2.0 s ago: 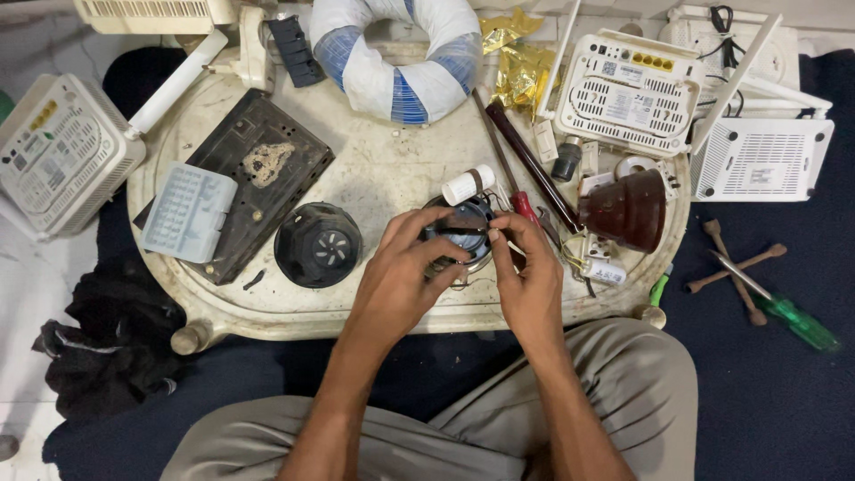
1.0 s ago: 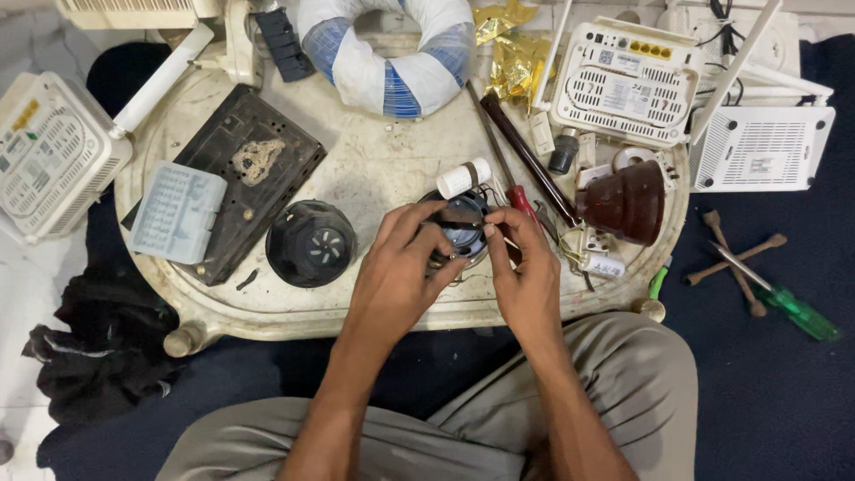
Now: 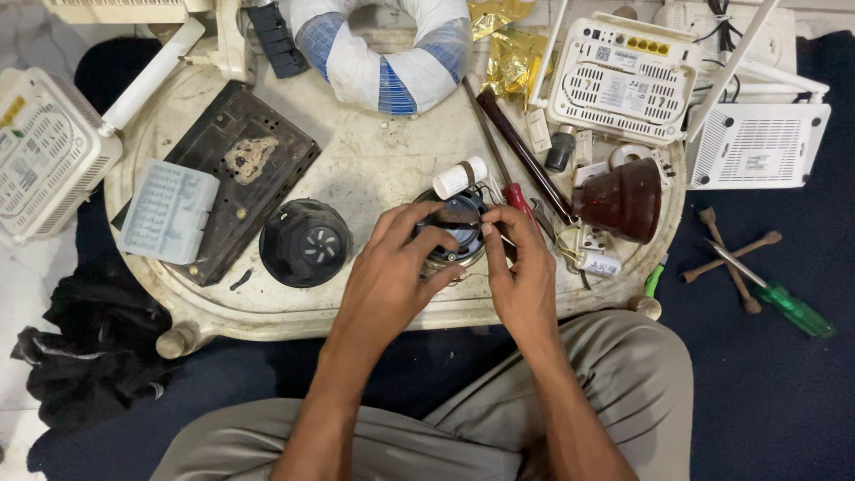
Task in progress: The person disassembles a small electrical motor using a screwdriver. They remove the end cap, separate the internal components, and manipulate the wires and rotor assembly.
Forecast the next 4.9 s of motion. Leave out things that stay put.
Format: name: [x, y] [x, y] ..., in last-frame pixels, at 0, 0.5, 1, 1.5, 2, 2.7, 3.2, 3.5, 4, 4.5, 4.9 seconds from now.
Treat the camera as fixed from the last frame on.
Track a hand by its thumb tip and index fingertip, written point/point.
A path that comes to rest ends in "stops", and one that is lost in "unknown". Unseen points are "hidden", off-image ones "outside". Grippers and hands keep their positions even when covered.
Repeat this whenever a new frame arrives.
left hand: [457, 273]/[447, 243] [454, 268]/[445, 248] [450, 270]/[450, 244] [455, 273]/[445, 245] [454, 269]/[450, 249] [454, 269]/[444, 249] [406, 246]/[400, 236] [387, 265]/[389, 261] [395, 285]/[401, 282] [402, 254]/[406, 246] [465, 246]/[469, 210]
right hand: [488, 227]/[490, 212] [487, 227]/[489, 214] [487, 226]/[489, 211] [487, 229]/[488, 216] [488, 228]/[489, 215] [484, 229]/[484, 214] [486, 227]/[487, 214] [485, 226]/[488, 214] [486, 225]/[488, 214] [479, 227]/[482, 214] [463, 251]/[485, 218]

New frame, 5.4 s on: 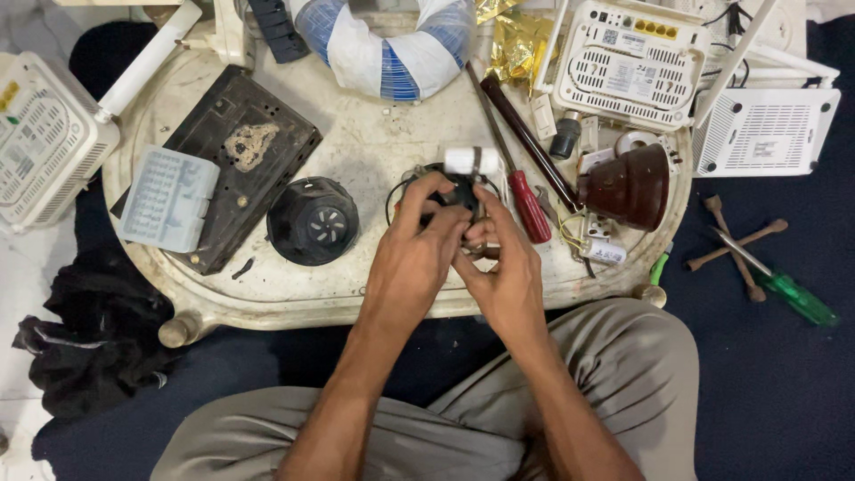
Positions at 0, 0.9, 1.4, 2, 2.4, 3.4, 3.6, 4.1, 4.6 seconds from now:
small electric motor with bracket and white capacitor: [444, 204] [444, 204] [450, 204] [460, 207] [450, 209] [455, 213] stops
left hand: [462, 232]/[466, 210] [455, 239]/[434, 223] [442, 240]/[435, 225] [449, 238]/[444, 222] [438, 235]/[424, 223] [435, 243]/[425, 225] [440, 236]/[428, 222] [435, 244]/[430, 226] [427, 240]/[421, 228]
right hand: [455, 251]/[482, 187] [452, 252]/[469, 212] [454, 260]/[464, 224] [458, 257]/[471, 227] [441, 268]/[451, 232] [445, 265]/[449, 244] [448, 260]/[450, 242] [446, 254]/[450, 238] [435, 255]/[444, 244]

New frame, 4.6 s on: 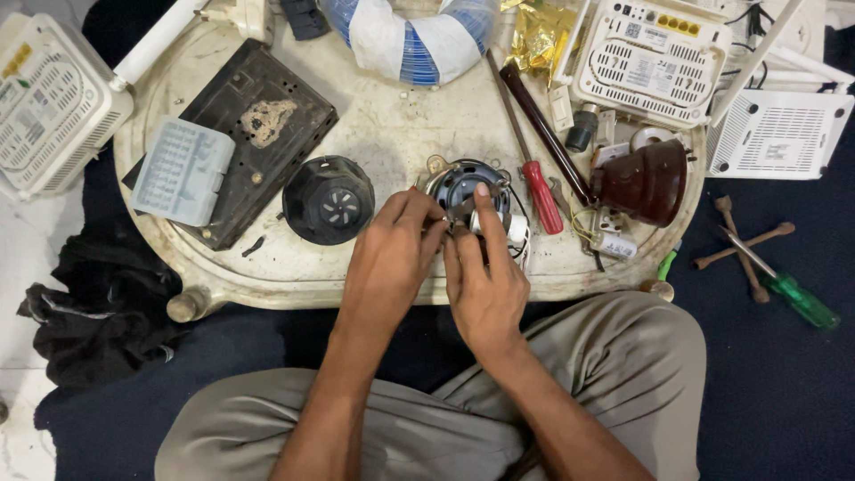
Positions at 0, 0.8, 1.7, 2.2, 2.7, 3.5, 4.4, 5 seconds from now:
left hand: [442, 224]/[436, 211] [445, 221]/[436, 211] [452, 222]/[437, 219] [450, 219]/[440, 217] [451, 218]/[443, 212] [444, 217]/[433, 217] [439, 223]/[425, 225] [443, 225]/[424, 226]
right hand: [450, 239]/[458, 228] [451, 242]/[457, 229] [451, 247]/[513, 203] [454, 241]/[514, 197] [455, 241]/[512, 197] [448, 244]/[496, 196] [441, 243]/[482, 197] [443, 244]/[486, 190]

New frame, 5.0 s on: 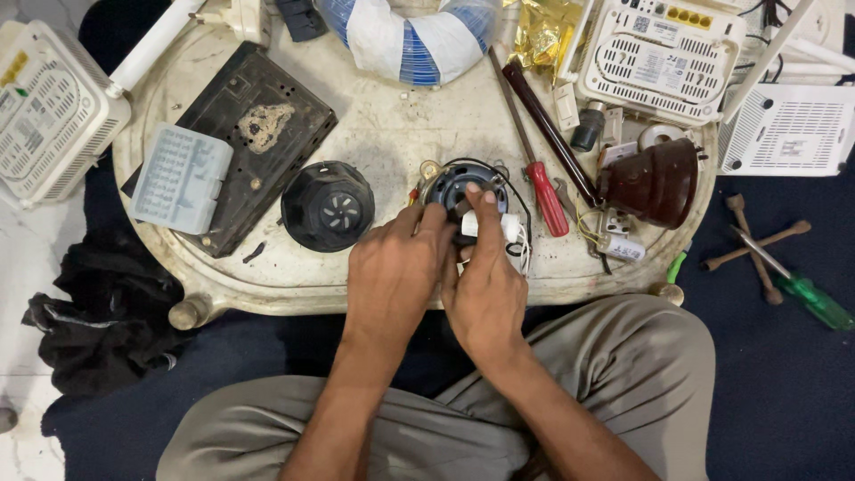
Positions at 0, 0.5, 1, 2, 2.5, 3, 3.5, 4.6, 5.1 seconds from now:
left hand: [451, 232]/[433, 233] [451, 232]/[436, 227] [450, 226]/[431, 216] [447, 233]/[433, 228] [429, 219]/[431, 206] [446, 226]/[442, 215] [444, 224]/[433, 226] [436, 229]/[426, 229] [434, 229]/[423, 227]

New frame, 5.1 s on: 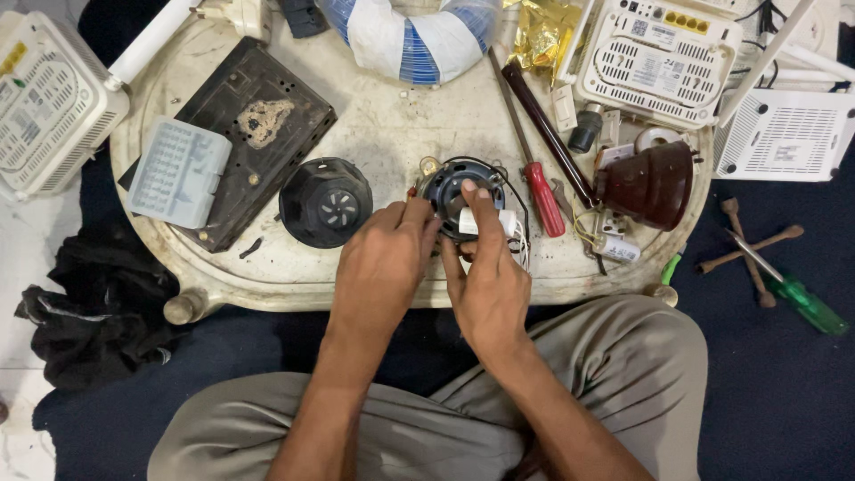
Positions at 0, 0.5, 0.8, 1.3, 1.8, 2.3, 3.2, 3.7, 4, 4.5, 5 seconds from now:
left hand: [433, 223]/[422, 221] [425, 217]/[423, 206] [438, 222]/[428, 218] [437, 224]/[431, 216] [443, 228]/[438, 213] [448, 226]/[440, 212] [444, 227]/[437, 208] stops

